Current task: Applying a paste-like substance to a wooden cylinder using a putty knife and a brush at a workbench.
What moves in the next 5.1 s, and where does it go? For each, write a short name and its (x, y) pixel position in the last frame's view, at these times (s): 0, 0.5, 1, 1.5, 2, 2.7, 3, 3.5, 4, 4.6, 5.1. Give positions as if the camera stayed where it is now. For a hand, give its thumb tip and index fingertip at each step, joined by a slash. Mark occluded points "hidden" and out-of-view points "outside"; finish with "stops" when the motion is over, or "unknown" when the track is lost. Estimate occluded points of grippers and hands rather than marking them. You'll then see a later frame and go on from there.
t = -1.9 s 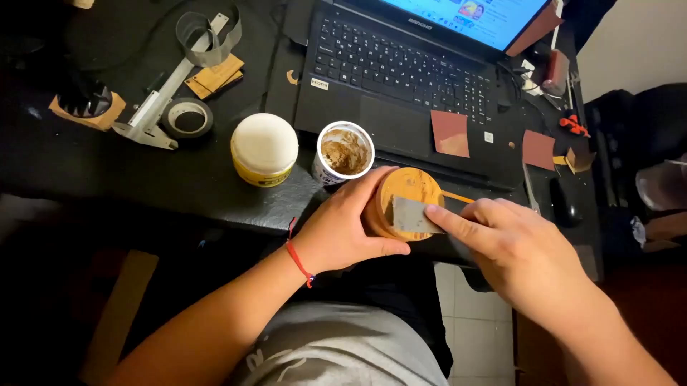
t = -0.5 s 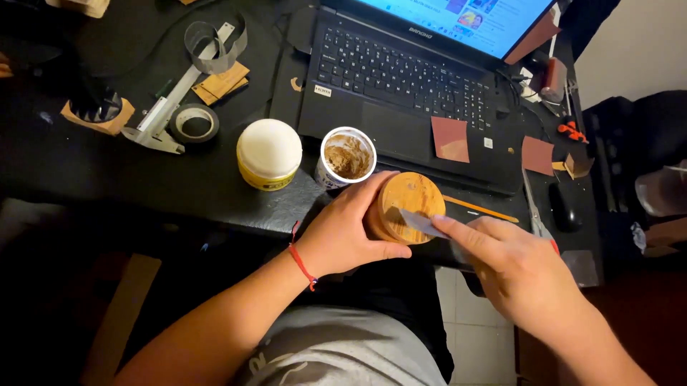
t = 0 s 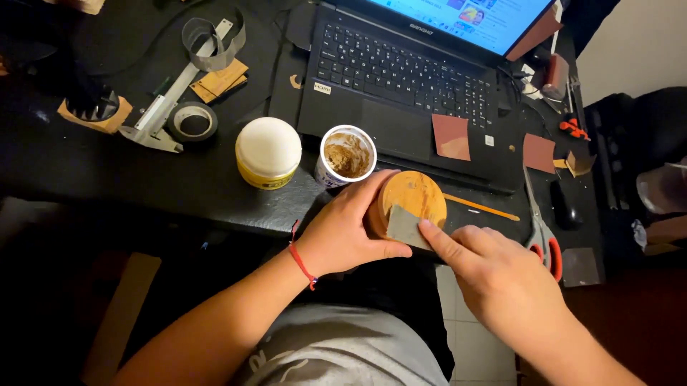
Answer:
putty knife with wooden handle: (411, 231) (415, 243) (447, 258) (441, 254) (433, 258) (610, 310) (573, 231) (484, 121) (477, 129) (452, 117) (455, 120)
right hand: (465, 262)/(428, 224) (479, 282)/(434, 236) (492, 281)/(462, 255) (486, 281)/(454, 248) (485, 309)/(452, 258) (588, 297)/(558, 252) (515, 225)/(498, 216) (459, 137)/(456, 137) (449, 147)/(451, 142) (432, 144)/(432, 142) (432, 145)/(430, 142)

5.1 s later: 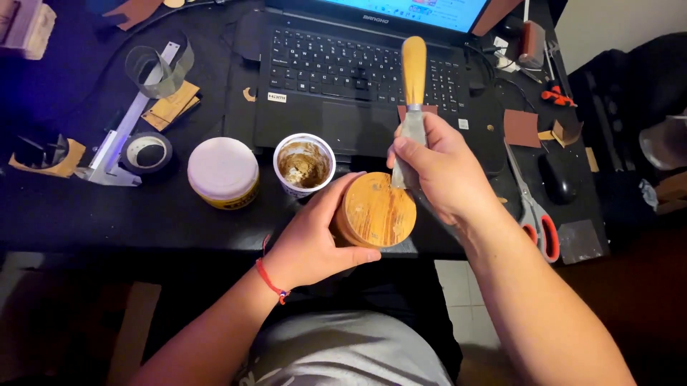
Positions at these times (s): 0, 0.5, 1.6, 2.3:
putty knife with wooden handle: (413, 112) (369, 111) (439, 260) (469, 245)
left hand: (381, 257)/(363, 173) (384, 257)/(361, 173) (374, 259)/(365, 179) (364, 208)/(362, 179)
right hand: (393, 141)/(392, 138) (363, 141)/(369, 154) (414, 229)/(413, 227) (434, 226)/(432, 215)

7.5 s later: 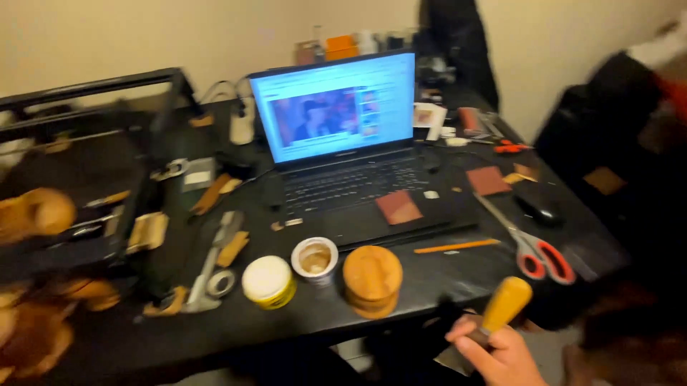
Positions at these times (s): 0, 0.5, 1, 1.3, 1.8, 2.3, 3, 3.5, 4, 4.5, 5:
putty knife with wooden handle: (485, 329) (510, 316) (537, 301) (515, 290) (434, 237) (420, 226) (415, 221) (385, 220) (383, 224) (395, 219) (380, 231)
right hand: (463, 341)/(454, 341) (477, 322)/(465, 311) (498, 309)/(497, 303) (478, 301)/(474, 300) (412, 252)/(411, 258) (407, 248)/(408, 255) (401, 242)/(402, 252) (381, 242)/(390, 245) (378, 246)/(388, 252) (385, 241)/(393, 250) (375, 254)/(388, 257)

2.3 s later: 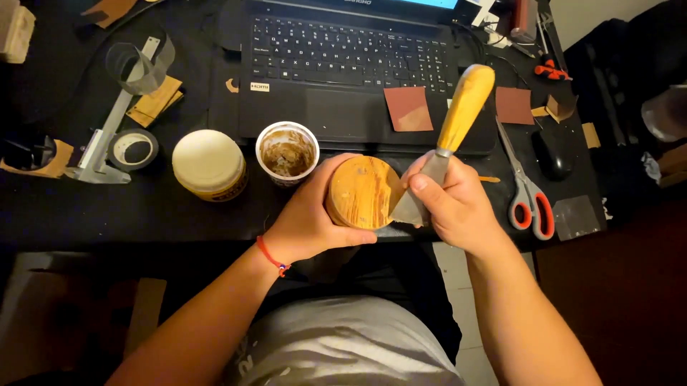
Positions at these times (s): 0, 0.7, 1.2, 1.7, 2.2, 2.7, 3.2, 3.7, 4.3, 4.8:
putty knife with wooden handle: (443, 150) (440, 141) (400, 128) (397, 134) (412, 131) (391, 144) (424, 122) (416, 134) (422, 131) (414, 133)
right hand: (417, 175)/(412, 182) (412, 165)/(405, 177) (386, 158)/(393, 164) (382, 164)/(390, 173) (390, 158)/(394, 171) (375, 175)/(389, 182) (396, 158)/(401, 172) stops

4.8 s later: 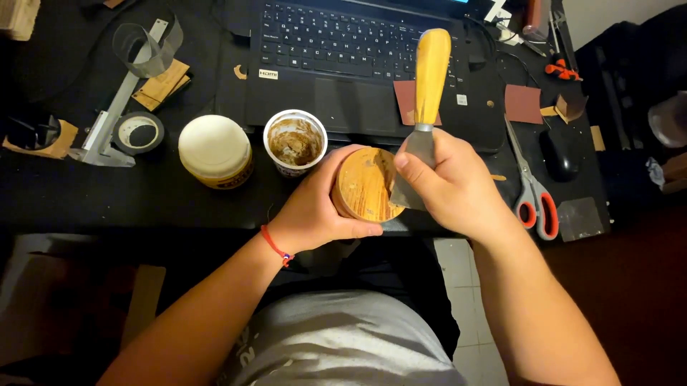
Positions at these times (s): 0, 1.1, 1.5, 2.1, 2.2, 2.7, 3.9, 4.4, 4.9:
putty knife with wooden handle: (423, 125) (423, 124) (432, 127) (411, 134) (399, 141) (414, 121) (420, 285) (485, 164) (448, 140)
right hand: (400, 153)/(403, 165) (399, 154)/(402, 164) (405, 153)/(406, 165) (390, 159)/(398, 175) (384, 167)/(398, 181) (392, 156)/(393, 173) (396, 255)/(390, 245) (434, 183)/(431, 183) (408, 171)/(410, 175)

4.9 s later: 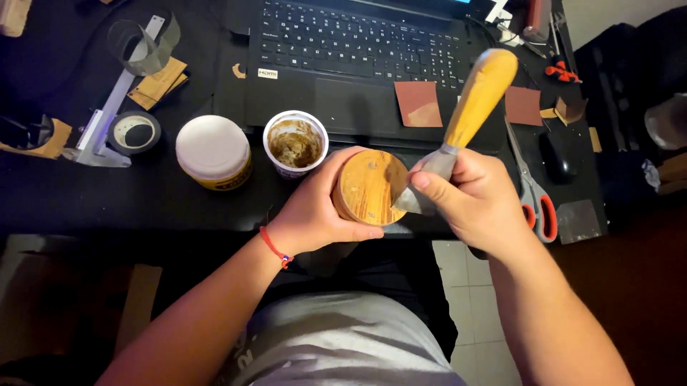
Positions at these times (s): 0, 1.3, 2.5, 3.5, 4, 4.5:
putty knife with wooden handle: (452, 144) (455, 97) (392, 99) (377, 103) (355, 105) (387, 99)
left hand: (385, 235)/(371, 153) (382, 235)/(371, 154) (379, 245)/(357, 148) (375, 241)/(360, 155) stops
right hand: (412, 174)/(413, 178) (412, 118)/(413, 129) (375, 131)/(379, 151) (364, 134)/(364, 149) (347, 135)/(361, 142) (368, 130)/(373, 143)

